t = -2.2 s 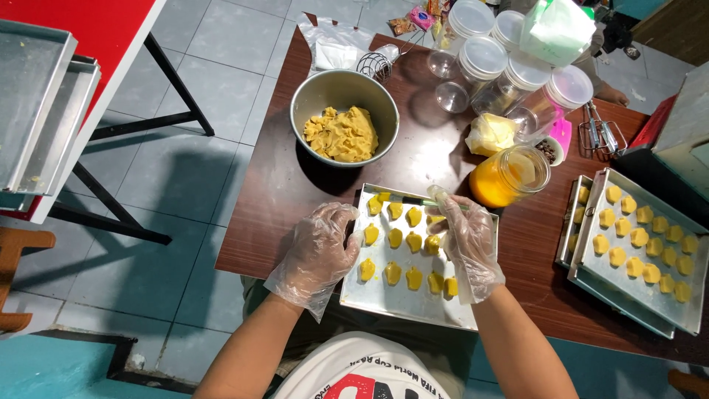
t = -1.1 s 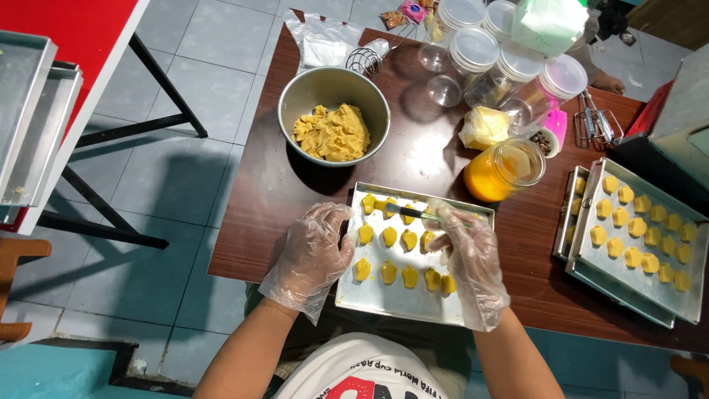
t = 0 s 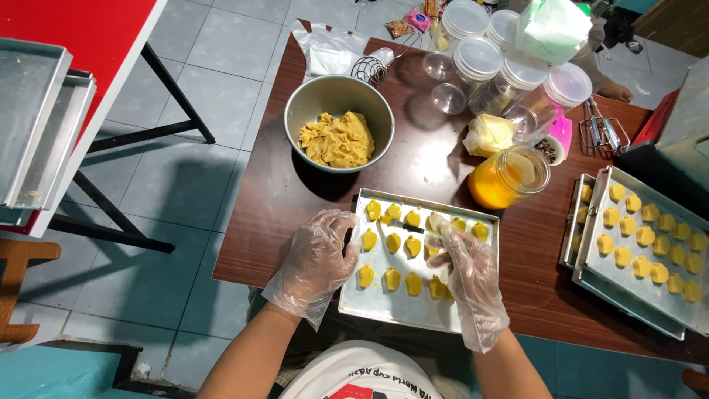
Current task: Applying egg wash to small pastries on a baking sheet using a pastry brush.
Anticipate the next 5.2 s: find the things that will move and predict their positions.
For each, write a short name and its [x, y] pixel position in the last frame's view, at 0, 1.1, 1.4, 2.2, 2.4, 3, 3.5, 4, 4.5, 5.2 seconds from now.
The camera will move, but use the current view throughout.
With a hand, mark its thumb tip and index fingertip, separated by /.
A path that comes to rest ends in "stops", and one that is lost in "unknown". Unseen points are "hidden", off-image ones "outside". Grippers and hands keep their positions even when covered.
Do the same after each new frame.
small pastry brush with green handle: [421, 231] [426, 224] [439, 226] [447, 225] [445, 227] [452, 233] [439, 234] [431, 237] [479, 232] [478, 231]
right hand: [446, 229]/[437, 223] [454, 231]/[444, 219] [466, 233]/[457, 223] [473, 230]/[462, 224] [473, 234]/[461, 228] [480, 237]/[470, 232] [467, 237]/[455, 233] [460, 241]/[447, 234] [521, 248]/[508, 236] [519, 245]/[504, 235]

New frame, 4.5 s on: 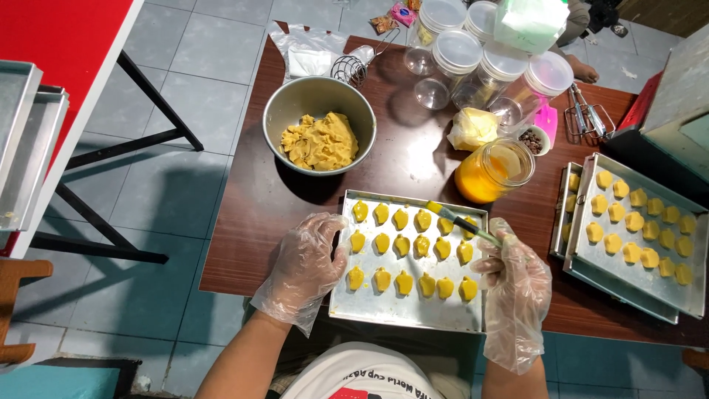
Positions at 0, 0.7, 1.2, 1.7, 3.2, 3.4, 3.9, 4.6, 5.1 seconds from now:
small pastry brush with green handle: [468, 226] [466, 225] [435, 226] [457, 230] [447, 226] [442, 226] [490, 239] [480, 228] [468, 225]
right hand: [509, 240]/[497, 229] [508, 238]/[492, 229] [462, 231]/[456, 224] [489, 237]/[484, 232] [481, 230]/[472, 225] [472, 231]/[467, 224] [531, 251]/[521, 240] [516, 235]/[505, 227] [502, 230]/[493, 224]

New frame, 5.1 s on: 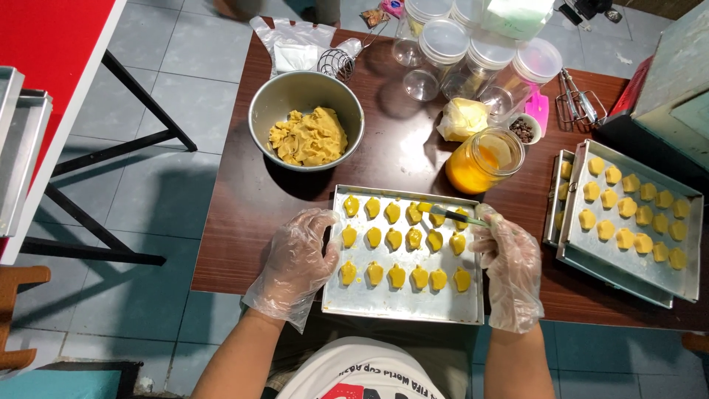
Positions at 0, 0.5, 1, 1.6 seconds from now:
small pastry brush with green handle: [459, 216] [452, 217] [472, 226] [477, 235]
right hand: [492, 220]/[484, 214] [488, 221]/[481, 216] [508, 231]/[497, 224] [517, 242]/[506, 231]

